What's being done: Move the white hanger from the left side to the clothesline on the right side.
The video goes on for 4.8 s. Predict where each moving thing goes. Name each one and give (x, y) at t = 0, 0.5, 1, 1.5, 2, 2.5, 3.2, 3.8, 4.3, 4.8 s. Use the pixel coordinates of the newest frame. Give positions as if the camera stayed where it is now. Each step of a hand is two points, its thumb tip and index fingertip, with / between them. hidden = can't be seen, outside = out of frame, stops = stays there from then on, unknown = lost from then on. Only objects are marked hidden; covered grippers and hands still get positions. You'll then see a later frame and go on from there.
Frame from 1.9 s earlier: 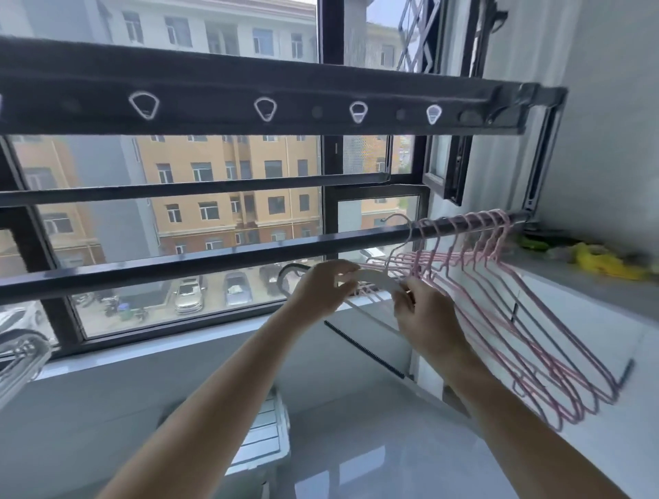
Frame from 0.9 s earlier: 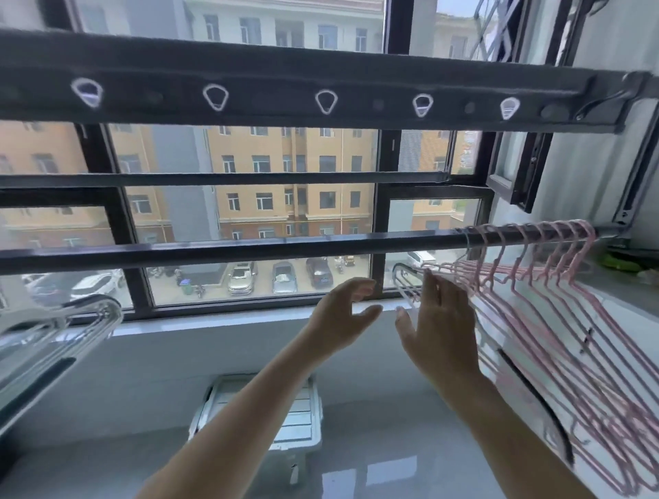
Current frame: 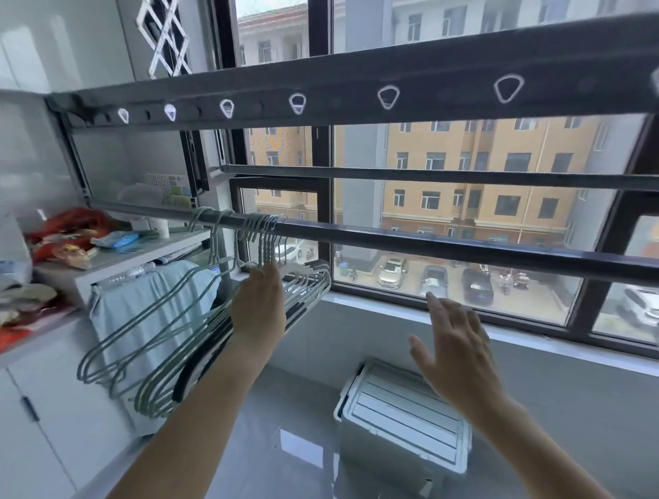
white hanger with black grips: (263, 303) (321, 305) (438, 362) (518, 373) outside outside outside stops
white hanger with black grips: hidden (265, 298) (265, 298) (265, 298) (265, 298) (265, 298) (265, 298) (255, 298) (270, 294) (351, 316)
left hand: (266, 293)/(266, 272) (323, 283)/(330, 270) (421, 338)/(421, 340) (499, 329)/(499, 326) outside outside (601, 348)/(598, 298) (273, 283)/(266, 270) (276, 270)/(280, 260) (354, 294)/(356, 296)
right hand: (411, 342)/(432, 296) (433, 359)/(453, 313) (475, 365)/(484, 329) (554, 375)/(560, 401) outside outside (625, 351)/(634, 331) (398, 318)/(402, 302) (403, 323)/(407, 305) (432, 335)/(437, 317)

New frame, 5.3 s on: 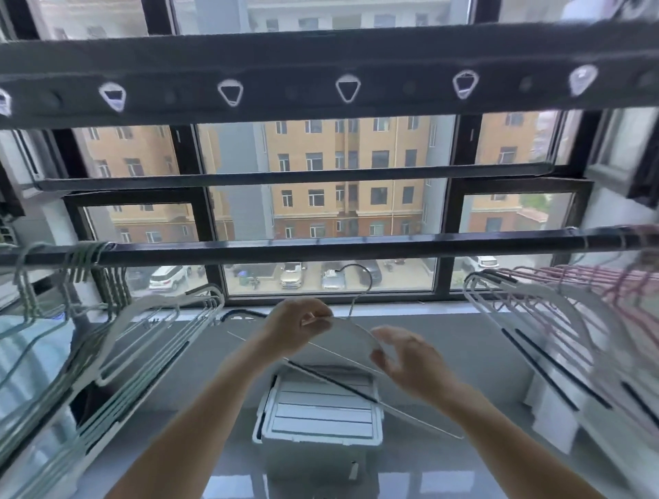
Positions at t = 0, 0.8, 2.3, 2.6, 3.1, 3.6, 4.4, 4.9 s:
white hanger with black grips: (345, 352) (508, 327) hidden hidden hidden (519, 324) stops
white hanger with black grips: (118, 337) (118, 337) (118, 337) (98, 361) (143, 333) (247, 363) (384, 367) (502, 324)
left hand: (331, 323)/(332, 318) (492, 286)/(491, 261) (150, 319)/(147, 302) (119, 340)/(108, 325) (133, 308)/(137, 299) (252, 330)/(251, 335) (368, 326)/(375, 324) (475, 281)/(478, 270)
right hand: (370, 350)/(368, 340) (524, 304)/(520, 326) (315, 340)/(321, 310) (263, 350)/(268, 319) (285, 360)/(289, 328) (333, 364)/(336, 337) (398, 363)/(408, 382) (506, 298)/(513, 331)

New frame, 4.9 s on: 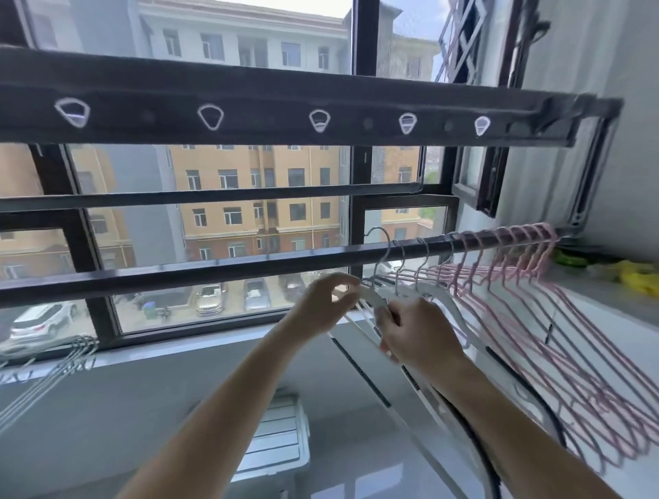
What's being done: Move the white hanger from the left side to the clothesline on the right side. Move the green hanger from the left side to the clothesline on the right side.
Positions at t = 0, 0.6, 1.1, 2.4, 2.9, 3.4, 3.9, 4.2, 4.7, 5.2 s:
white hanger with black grips: (376, 324) (384, 324) (357, 326) stops
green wire hanger: hidden hidden hidden (23, 382) (170, 398) (285, 389) (350, 328) (351, 327) (343, 333) (343, 333)
left hand: (358, 289)/(361, 279) (364, 303)/(367, 295) (262, 304)/(259, 285) (32, 330)/(49, 330) (172, 360)/(176, 370) (275, 354)/(283, 347) (340, 308)/(344, 282) (334, 316)/(337, 283) (252, 316)/(252, 293) outside
right hand: (378, 301)/(386, 329) (389, 306)/(395, 325) (273, 332)/(288, 312) (109, 392)/(129, 365) (230, 374)/(248, 339) (285, 356)/(281, 373) (343, 288)/(338, 306) (340, 299)/(341, 312) (299, 312)/(348, 277) (143, 381)/(161, 330)

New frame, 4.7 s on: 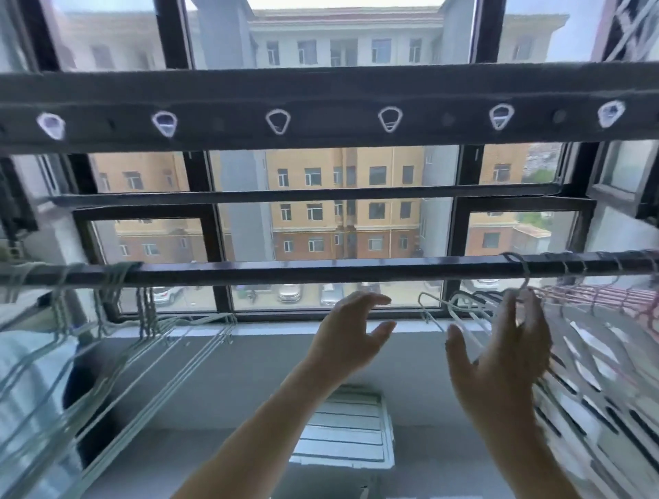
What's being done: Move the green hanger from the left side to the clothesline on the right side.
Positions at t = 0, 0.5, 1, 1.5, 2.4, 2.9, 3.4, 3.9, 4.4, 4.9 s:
green wire hanger: hidden (123, 374) (153, 357) (248, 371) (378, 403) (459, 351) (481, 359) stops
green wire hanger: hidden hidden hidden hidden hidden hidden hidden hidden (121, 379) (150, 359)
left hand: (394, 319)/(391, 295) (133, 353)/(137, 339) (156, 320)/(165, 324) (242, 343)/(251, 349) (372, 355)/(374, 355) (442, 320)/(439, 287) (439, 332)/(437, 304) (354, 317)/(358, 300) (122, 356)/(124, 336) (149, 324)/(149, 331)
right hand: (456, 323)/(508, 290) (294, 363)/(309, 319) (288, 376)/(302, 334) (326, 384)/(339, 342) (374, 375)/(378, 395) (453, 304)/(449, 329) (473, 321)/(479, 349) (398, 313)/(413, 317) (288, 345)/(299, 347) (290, 352)/(303, 353)

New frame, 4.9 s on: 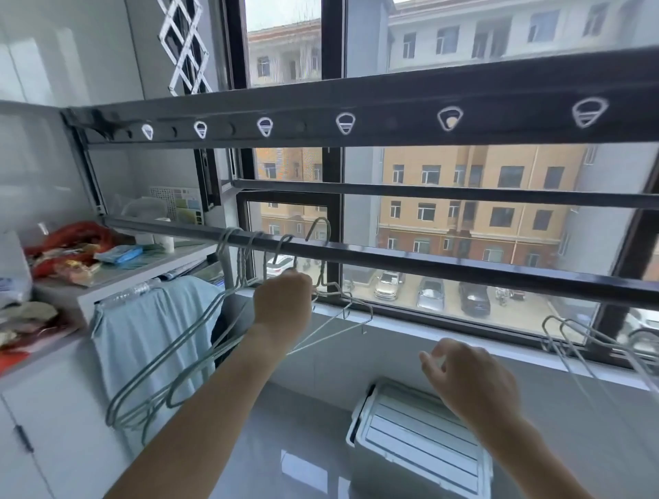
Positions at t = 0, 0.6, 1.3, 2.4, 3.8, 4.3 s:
green wire hanger: (299, 319) (394, 363) (471, 411) (638, 416) (644, 417) (644, 417)
green wire hanger: hidden (287, 320) (287, 320) (287, 320) (343, 353) (429, 407)
left hand: (300, 290)/(300, 297) (400, 335)/(389, 342) (466, 358)/(470, 356) (593, 373)/(611, 339) (347, 322)/(346, 329) (424, 357)/(427, 356)
right hand: (420, 346)/(430, 350) (456, 372)/(467, 354) (476, 385)/(471, 405) (618, 365)/(637, 394) (416, 378)/(427, 363) (443, 403)/(453, 376)

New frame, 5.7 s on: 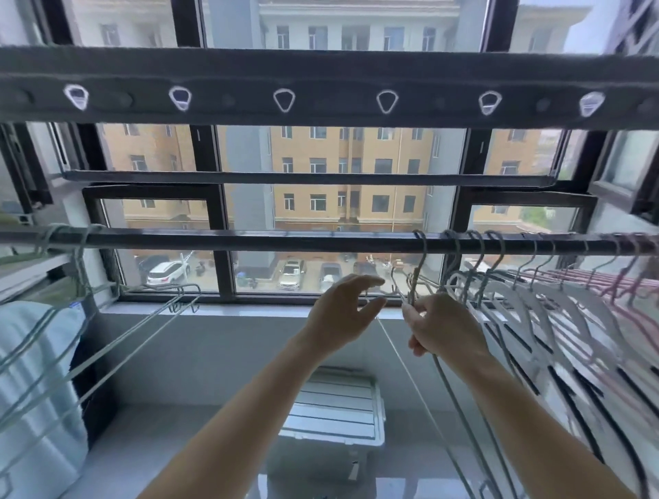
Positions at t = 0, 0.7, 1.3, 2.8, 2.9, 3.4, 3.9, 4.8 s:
green wire hanger: (77, 340) (85, 334) (141, 302) (325, 344) (351, 333) (385, 327) (370, 330) hidden
left hand: (384, 296)/(383, 277) (96, 303)/(88, 295) (146, 269)/(152, 279) (327, 301)/(333, 296) (348, 288)/(355, 283) (387, 296)/(385, 265) (339, 304)/(341, 277) (60, 318)/(68, 304)
right hand: (406, 305)/(409, 329) (194, 318)/(212, 301) (224, 335)/(239, 320) (352, 354)/(341, 355) (370, 341)/(361, 345) (404, 316)/(392, 317) (347, 311)/(374, 284) (193, 352)/(206, 314)

